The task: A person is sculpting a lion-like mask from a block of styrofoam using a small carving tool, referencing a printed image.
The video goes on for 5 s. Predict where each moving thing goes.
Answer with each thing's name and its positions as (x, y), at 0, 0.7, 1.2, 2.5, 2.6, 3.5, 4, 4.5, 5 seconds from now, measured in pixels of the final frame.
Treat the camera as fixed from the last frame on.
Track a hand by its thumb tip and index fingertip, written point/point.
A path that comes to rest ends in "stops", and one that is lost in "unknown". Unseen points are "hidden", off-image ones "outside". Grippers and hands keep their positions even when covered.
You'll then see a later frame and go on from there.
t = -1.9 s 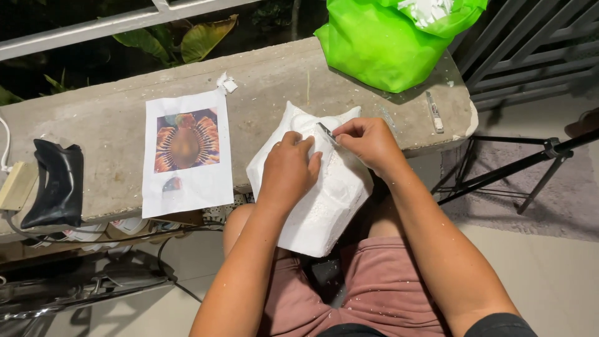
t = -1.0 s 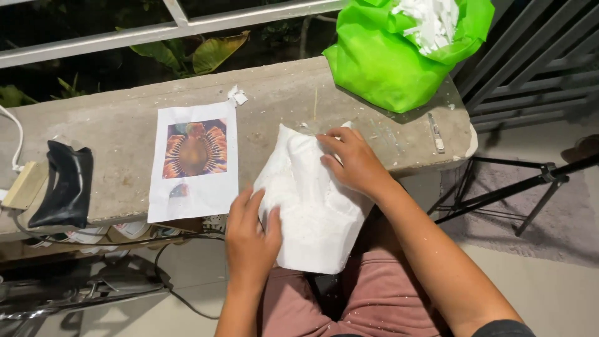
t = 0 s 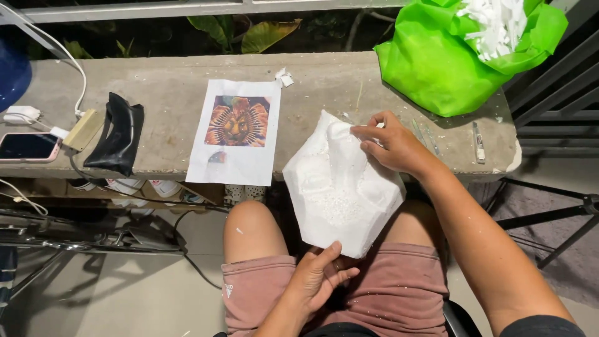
white styrofoam lion mask: (343, 187) (339, 186) (339, 185) (356, 166) (360, 161) (358, 77) (382, 36) (358, 41) (356, 38)
left hand: (340, 245)/(345, 240) (330, 242)/(335, 234) (330, 243)/(334, 235) (325, 221)/(324, 204) (327, 214)/(328, 199) (281, 55)/(282, 54) (312, 41)/(279, 32) (346, 86)/(332, 85) (347, 93)/(333, 91)
right hand: (364, 146)/(352, 131) (364, 147)/(356, 136) (365, 146)/(361, 144) outside unknown

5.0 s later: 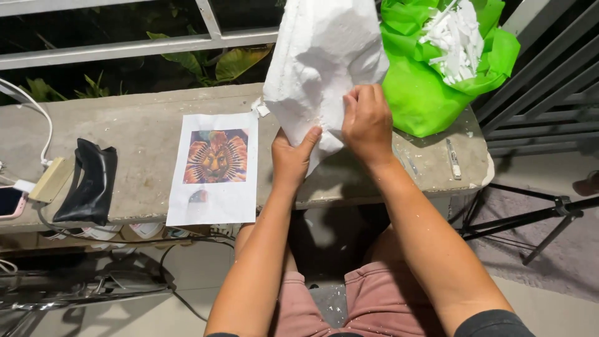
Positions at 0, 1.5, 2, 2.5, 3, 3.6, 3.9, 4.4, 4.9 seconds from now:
white styrofoam lion mask: (324, 75) (316, 112) (334, 114) (348, 137) (343, 133) (349, 122) (347, 124) (321, 110) (293, 99)
left hand: (321, 127)/(307, 125) (306, 155)/(299, 152) (320, 150)/(310, 152) (317, 145)/(292, 141) (281, 136)/(278, 129) (297, 187)/(298, 177) (291, 191)/(282, 174) (331, 201)/(310, 176) (280, 241)/(278, 249)
right hand: (351, 92)/(354, 99) (421, 67)/(413, 63) (396, 105)/(406, 92) (382, 165)/(396, 148) (377, 180)/(376, 173) (374, 187)/(375, 175) (358, 194)/(362, 182) (339, 170)/(344, 162) (315, 144)/(318, 140)

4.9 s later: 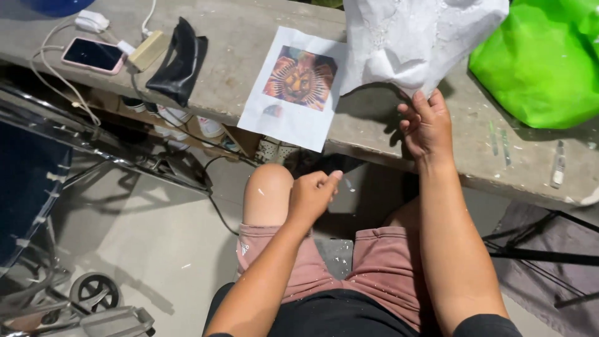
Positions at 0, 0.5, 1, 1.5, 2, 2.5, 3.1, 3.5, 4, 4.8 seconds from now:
white styrofoam lion mask: (415, 33) (411, 33) (410, 34) (407, 27) (456, 6) outside (493, 8) (473, 22) (474, 34) (466, 35)
printed lion reference sheet: (295, 89) (295, 89) (304, 98) (304, 102) (312, 72) (316, 0) (331, 53) (341, 86) (345, 82) (345, 82)
left hand: (340, 177)/(334, 184) (292, 128)/(288, 137) (329, 163)/(328, 168) (293, 85)/(258, 66) (294, 45)/(285, 42) outside (303, 34)/(296, 33) (317, 62)/(302, 49) (355, 226)/(367, 205) (365, 178)/(369, 163)
right hand: (416, 92)/(420, 89) (412, 95)/(417, 92) (417, 96)/(418, 94) (417, 98)/(419, 97) (439, 93)/(444, 88) (477, 86)/(478, 84) (474, 109)/(479, 106) (465, 114)/(467, 110) (465, 122)/(467, 115) (464, 120)/(464, 112)

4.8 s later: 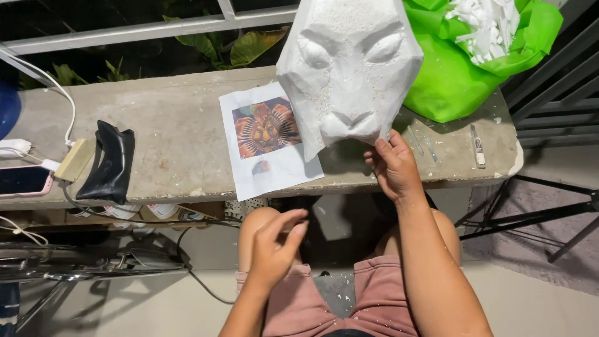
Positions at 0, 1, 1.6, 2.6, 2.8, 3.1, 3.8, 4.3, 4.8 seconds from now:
white styrofoam lion mask: (349, 70) (332, 79) (339, 78) (336, 83) (339, 83) (341, 86) (338, 93) (334, 93) (338, 88)
left hand: (304, 226)/(304, 210) (325, 137)/(330, 125) (324, 132)/(332, 129) (336, 142)/(340, 139) (349, 157)/(349, 147) (346, 165)/(339, 140) (317, 151)/(326, 130) (338, 153)/(331, 132) (300, 145)/(326, 129)
right hand: (377, 140)/(376, 131) (372, 147)/(370, 141) (366, 152)/(368, 143) (370, 152)/(370, 144) (376, 151)/(374, 145) (386, 144)/(380, 138) (389, 146)/(384, 136) (392, 143)/(386, 138) (398, 139)/(388, 134)

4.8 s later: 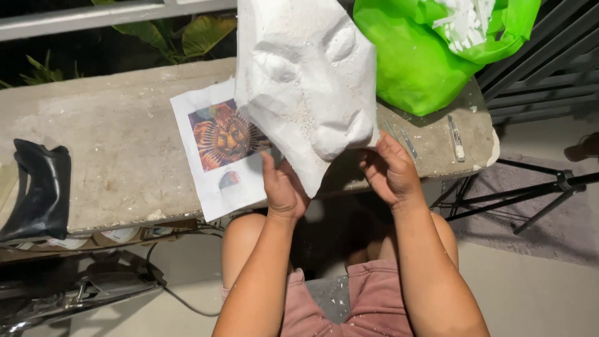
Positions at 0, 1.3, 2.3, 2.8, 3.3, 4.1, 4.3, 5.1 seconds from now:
white styrofoam lion mask: (309, 84) (329, 54) (343, 76) (374, 83) (359, 89) (337, 80) (305, 91) (286, 127)
printed lion reference sheet: (226, 147) (226, 147) (226, 147) (226, 147) (226, 147) (229, 149) (229, 147) (200, 146)
left hand: (271, 153)/(299, 132) (328, 163)/(322, 142) (311, 147)/(312, 129) (329, 152)/(325, 137) (320, 154)/(324, 140) (205, 224)/(187, 218) (198, 219)/(181, 219) (166, 223)/(160, 218)
right hand: (379, 139)/(367, 133) (365, 146)/(366, 137) (362, 157)/(355, 133) (409, 143)/(421, 120) (335, 179)/(348, 168) (377, 147)/(374, 132) (356, 145)/(358, 126) (336, 145)/(342, 132)

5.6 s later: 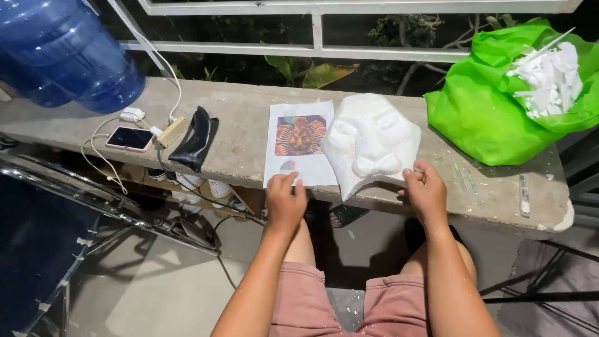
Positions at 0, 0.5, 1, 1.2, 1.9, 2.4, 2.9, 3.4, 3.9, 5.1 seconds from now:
small metal carving blade: (461, 178) (461, 178) (461, 178) (461, 178) (461, 178) (461, 178) (442, 191) (444, 197) (438, 154) (407, 160)
left hand: (299, 181)/(298, 173) (368, 160)/(358, 151) (366, 161)/(358, 151) (365, 162)/(358, 150) (372, 173)/(359, 151) (382, 193)/(375, 158) (373, 192)/(375, 160) (374, 200)/(383, 170) (407, 204)/(393, 177) (394, 204)/(387, 181)
right hand: (408, 170)/(418, 164) (402, 171)/(407, 162) (416, 155)/(397, 140) (415, 157)/(398, 141) (434, 156)/(429, 146) (464, 184)/(466, 180) (429, 212)/(442, 196) (452, 209)/(450, 202) (451, 161)/(448, 153) (423, 161)/(419, 155)

